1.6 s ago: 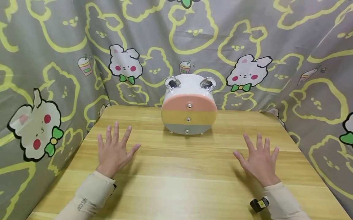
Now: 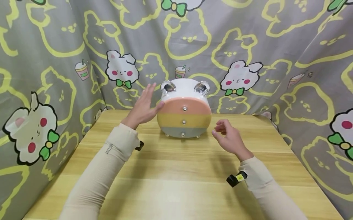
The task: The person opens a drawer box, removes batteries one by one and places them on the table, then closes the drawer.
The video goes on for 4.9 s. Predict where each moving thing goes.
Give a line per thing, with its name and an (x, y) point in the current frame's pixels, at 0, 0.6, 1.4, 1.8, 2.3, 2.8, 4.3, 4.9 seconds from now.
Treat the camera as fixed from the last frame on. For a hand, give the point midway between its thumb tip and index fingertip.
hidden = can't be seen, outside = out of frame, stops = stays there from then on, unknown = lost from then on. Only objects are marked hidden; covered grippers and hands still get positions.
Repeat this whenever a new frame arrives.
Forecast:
left hand: (160, 93) (165, 86) (170, 84) stops
right hand: (215, 129) (202, 121) (190, 114) (187, 114) (185, 112) stops

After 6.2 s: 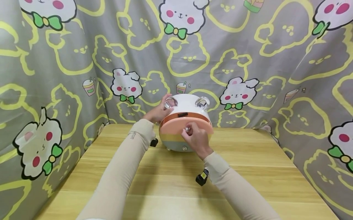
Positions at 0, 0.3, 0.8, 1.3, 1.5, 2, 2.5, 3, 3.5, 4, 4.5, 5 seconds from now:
pink drawer with silver knob: (186, 125) (186, 125) (186, 127) (187, 128) (186, 128) (186, 129) (186, 130) (186, 129) (186, 130) stops
right hand: (186, 129) (186, 130) (186, 132) (186, 133) (186, 134) (185, 135) (186, 136) (185, 137) (185, 139) (185, 140) (186, 143) (187, 144)

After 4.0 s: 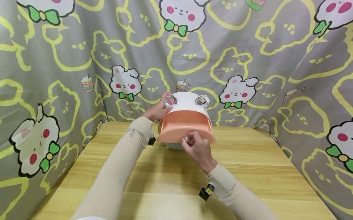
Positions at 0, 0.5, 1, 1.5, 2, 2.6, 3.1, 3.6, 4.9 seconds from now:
right hand: (185, 139) (186, 141) (187, 143) (186, 145) (186, 145) (186, 146) (186, 146) (186, 146) (189, 143)

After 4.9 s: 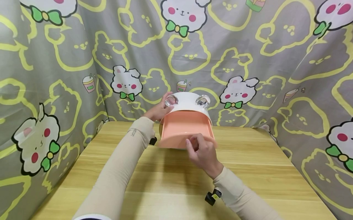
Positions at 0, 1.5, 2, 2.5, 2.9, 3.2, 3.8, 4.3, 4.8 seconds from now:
right hand: (190, 142) (192, 126) (197, 124) (197, 124) (195, 127) (192, 130) (190, 132) (188, 136) (188, 139)

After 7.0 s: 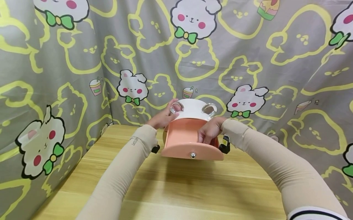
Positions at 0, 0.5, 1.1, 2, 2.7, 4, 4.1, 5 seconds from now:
blue and black battery: hidden hidden hidden (196, 141) (197, 140) (200, 137) (202, 137) (206, 131)
right hand: (205, 153) (197, 148) (198, 148) (198, 142) (199, 142) (203, 138) (204, 136) (204, 131)

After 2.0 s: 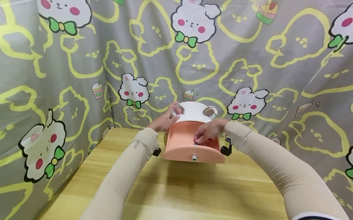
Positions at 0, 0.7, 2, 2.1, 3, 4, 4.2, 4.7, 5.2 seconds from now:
blue and black battery: (196, 144) (198, 142) (201, 140) (203, 139) (206, 133) (214, 134) (215, 133) (217, 133) (221, 134)
right hand: (199, 145) (199, 144) (204, 140) (205, 138) (205, 133) (213, 134) (214, 134) (216, 134) (220, 135)

